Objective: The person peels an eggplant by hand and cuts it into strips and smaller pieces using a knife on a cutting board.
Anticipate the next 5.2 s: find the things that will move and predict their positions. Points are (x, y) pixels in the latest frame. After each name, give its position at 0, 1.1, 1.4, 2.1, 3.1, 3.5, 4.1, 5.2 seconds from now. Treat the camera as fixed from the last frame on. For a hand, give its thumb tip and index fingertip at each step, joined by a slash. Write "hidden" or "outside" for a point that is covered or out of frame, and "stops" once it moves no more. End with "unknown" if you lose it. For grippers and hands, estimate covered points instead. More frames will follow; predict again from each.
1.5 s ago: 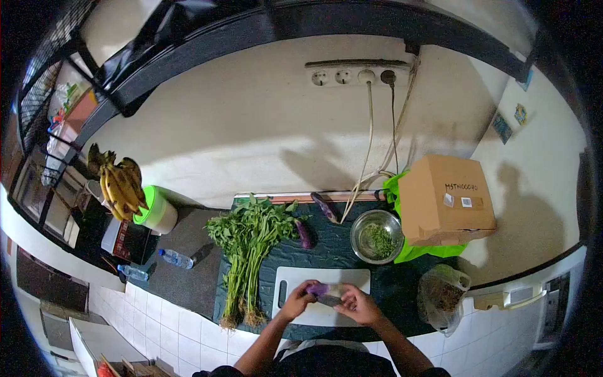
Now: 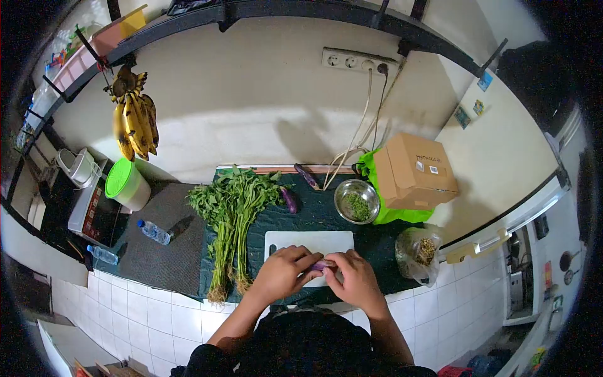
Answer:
small purple eggplant: (318, 267) (298, 250) (303, 247) (311, 240) (311, 245) (296, 270) (297, 272) (301, 279)
left hand: (317, 274)/(322, 257) (285, 258)/(300, 242) (295, 253)/(305, 239) (309, 247)/(311, 226) (308, 246)/(308, 245) (312, 251)/(316, 261) (313, 256)/(318, 261) (320, 273)/(317, 276)
right hand: (326, 268)/(332, 258) (307, 254)/(309, 246) (315, 250)/(314, 242) (320, 245)/(321, 228) (318, 250)/(317, 234) (321, 258)/(319, 245) (322, 257)/(319, 248) (324, 276)/(322, 262)

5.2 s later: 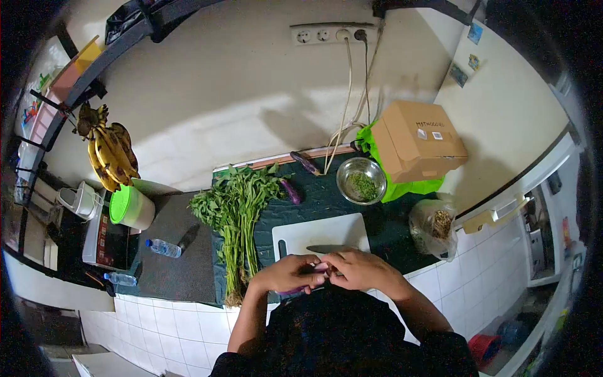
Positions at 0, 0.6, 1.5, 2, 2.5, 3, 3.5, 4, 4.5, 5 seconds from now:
small purple eggplant: (305, 281) (328, 276) (348, 272) (343, 268) (316, 252) (305, 231) (293, 227) (297, 234) (297, 232) (302, 221)
black-handled kitchen knife: (330, 249) (330, 249) (330, 249) (330, 249) (330, 249) (338, 251) (347, 253) (353, 256) stops
left hand: (324, 273)/(323, 275) (331, 281)/(332, 271) (341, 242)/(348, 262) (347, 241)/(348, 238) (301, 225)/(316, 227) (309, 238)/(309, 222) (290, 217)/(304, 218) (294, 239)/(298, 233) (291, 235)/(297, 229) (303, 232)/(300, 224)
right hand: (329, 274)/(325, 259) (341, 279)/(347, 271) (399, 253)/(399, 253) (441, 217)/(451, 213) (330, 275)/(334, 269) (318, 254)/(320, 262) (362, 262)/(363, 249) (365, 274)/(370, 267) (369, 281)/(375, 278) (365, 279)/(371, 277)

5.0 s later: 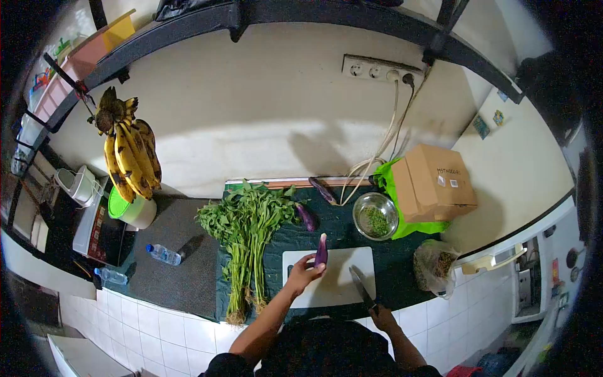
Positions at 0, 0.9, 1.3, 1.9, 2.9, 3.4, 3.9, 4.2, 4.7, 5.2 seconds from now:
small purple eggplant: (321, 253) (321, 220) stops
long dark purple eggplant: (323, 190) (323, 190) (323, 190) (331, 243) (351, 287) (340, 286) (340, 280) (344, 285) (343, 286) (345, 303)
black-handled kitchen knife: (364, 292) (351, 279) stops
left hand: (324, 265)/(318, 255) (319, 272)/(318, 272) (289, 267)/(290, 266) (341, 250)/(337, 234) (367, 300)/(365, 273) (355, 297)/(358, 281) (355, 291)/(355, 271) (354, 295)/(355, 273) (350, 294)/(353, 276) (359, 311)/(350, 294)
right hand: (370, 311)/(375, 309) (341, 238)/(344, 231) (329, 200)/(332, 201) (362, 254)/(353, 260) (374, 291)/(380, 277) (366, 292)/(365, 275) (363, 284)/(362, 267) (363, 291)/(363, 273) (363, 286)/(362, 278) (359, 290)/(358, 290)

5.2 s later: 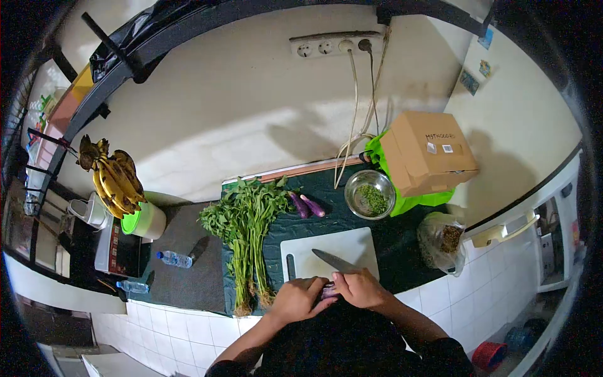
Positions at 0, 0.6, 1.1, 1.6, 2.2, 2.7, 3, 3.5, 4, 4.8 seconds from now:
long dark purple eggplant: (325, 290) (341, 277) (335, 242) (337, 249) (327, 252) (320, 251) (327, 249) (331, 251) (329, 258) (307, 262)
left hand: (334, 298)/(324, 281) (350, 284)/(337, 259) (348, 254)/(341, 240) (355, 263)/(342, 245) (332, 261)/(340, 252) (320, 248)/(331, 250) (328, 245)/(338, 247) (330, 246)/(343, 249) (329, 249)/(336, 261) (312, 250)/(321, 261)
right hand: (332, 276)/(336, 276) (361, 264)/(365, 274) (362, 265)/(366, 264) (363, 272)/(364, 269) (349, 279)/(352, 280) (349, 273)/(352, 270) (351, 272)/(359, 271) (351, 278)/(358, 275) (348, 282)/(355, 279) (340, 269)/(344, 278)

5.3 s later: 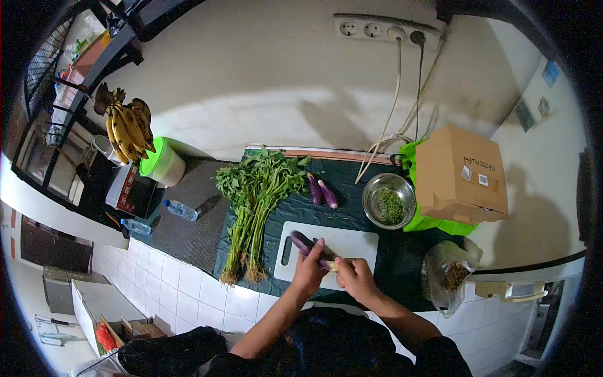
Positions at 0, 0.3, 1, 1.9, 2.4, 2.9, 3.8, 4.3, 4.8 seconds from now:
long dark purple eggplant: (311, 251) (320, 253) (314, 252) (312, 247) (315, 257) (314, 267) (298, 277) (274, 258) (272, 255)
black-handled kitchen knife: (340, 282) (340, 282) (340, 282) (340, 282) (340, 282) (340, 282) (317, 288) (144, 298) (136, 247)
left hand: (319, 241)/(321, 246) (322, 246)/(332, 247) (315, 247)/(321, 240) (340, 263)/(328, 245) (310, 273)/(326, 245) (310, 257)/(323, 256) (291, 274)/(301, 260) (267, 254)/(280, 234) (262, 233)/(279, 230)
right hand: (336, 260)/(341, 274) (349, 255)/(347, 271) (354, 254)/(355, 274) (366, 257)/(368, 265) (453, 277)/(454, 283) (450, 277)/(456, 275) (342, 290)/(351, 286) (310, 307)/(309, 310) (277, 304)/(284, 294)

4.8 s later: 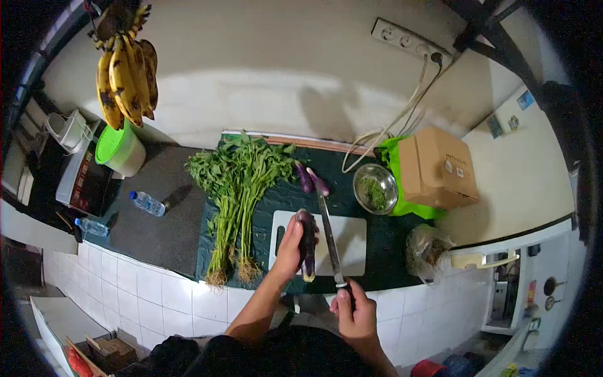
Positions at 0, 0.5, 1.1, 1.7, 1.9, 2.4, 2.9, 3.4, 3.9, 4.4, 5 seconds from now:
long dark purple eggplant: (307, 244) (310, 241) (308, 242) (315, 243) stops
black-handled kitchen knife: (334, 254) (329, 266) (315, 263) (321, 263) (324, 263) (323, 260) stops
left hand: (296, 221)/(309, 217) (308, 222)/(309, 225) (304, 247)/(298, 225) (315, 249)/(309, 223) (317, 250)/(310, 224) (316, 253)/(309, 227) (315, 250)/(310, 235) (318, 255)/(317, 225) (317, 255)/(314, 223) stops
right hand: (340, 292)/(338, 282) (334, 291)/(339, 290) (321, 288)/(327, 289) (323, 286)/(327, 287) (324, 283)/(328, 283) (322, 281)/(327, 280) stops

